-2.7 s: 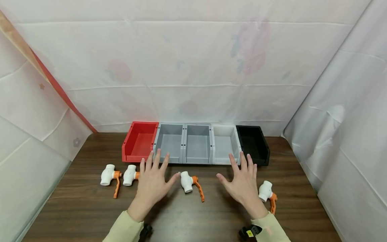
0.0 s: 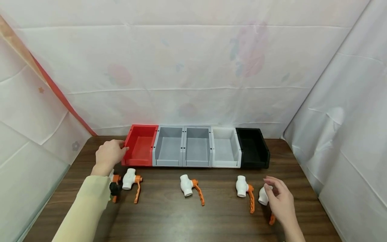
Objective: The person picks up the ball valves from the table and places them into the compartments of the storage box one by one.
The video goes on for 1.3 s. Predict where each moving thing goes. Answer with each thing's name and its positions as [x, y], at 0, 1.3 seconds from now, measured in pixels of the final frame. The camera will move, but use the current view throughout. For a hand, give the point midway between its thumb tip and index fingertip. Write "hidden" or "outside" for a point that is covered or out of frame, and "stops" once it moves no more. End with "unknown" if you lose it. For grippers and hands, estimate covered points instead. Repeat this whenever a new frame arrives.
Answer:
right hand: [261, 183] [257, 195]

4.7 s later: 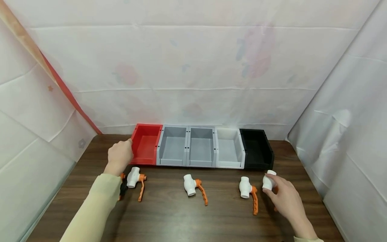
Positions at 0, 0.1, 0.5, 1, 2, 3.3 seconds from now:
white ball valve with orange handle: [270, 182] [269, 180] [267, 173] [265, 162] [259, 148] [254, 141]
right hand: [260, 184] [260, 182] [259, 175] [257, 163] [251, 150] [247, 142]

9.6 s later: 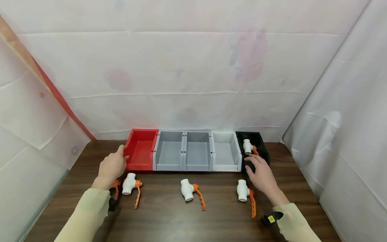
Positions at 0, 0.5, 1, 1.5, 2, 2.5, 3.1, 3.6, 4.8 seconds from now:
white ball valve with orange handle: [245, 192] [245, 192] [244, 191] [243, 190] [244, 191] [244, 191] [243, 190] [244, 188] [238, 163]
right hand: [241, 163] [235, 179] [235, 191] [235, 194] [235, 195] [235, 195] [235, 194] [236, 193] [230, 167]

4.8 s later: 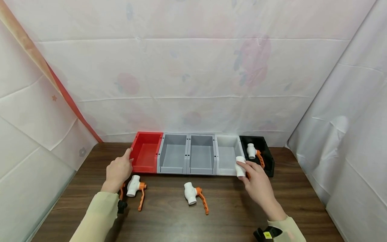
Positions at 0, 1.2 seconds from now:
white ball valve with orange handle: [242, 167] [227, 149]
right hand: [234, 171] [219, 152]

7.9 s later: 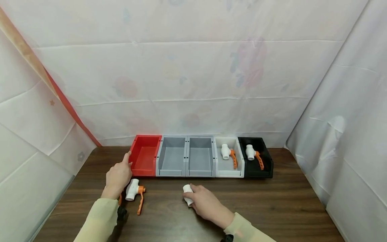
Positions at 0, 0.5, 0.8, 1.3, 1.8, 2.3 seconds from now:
white ball valve with orange handle: [189, 195] [190, 195] [189, 196] [190, 196] [192, 190] [198, 176]
right hand: [181, 201] [182, 203] [182, 204] [183, 204] [185, 198] [189, 184]

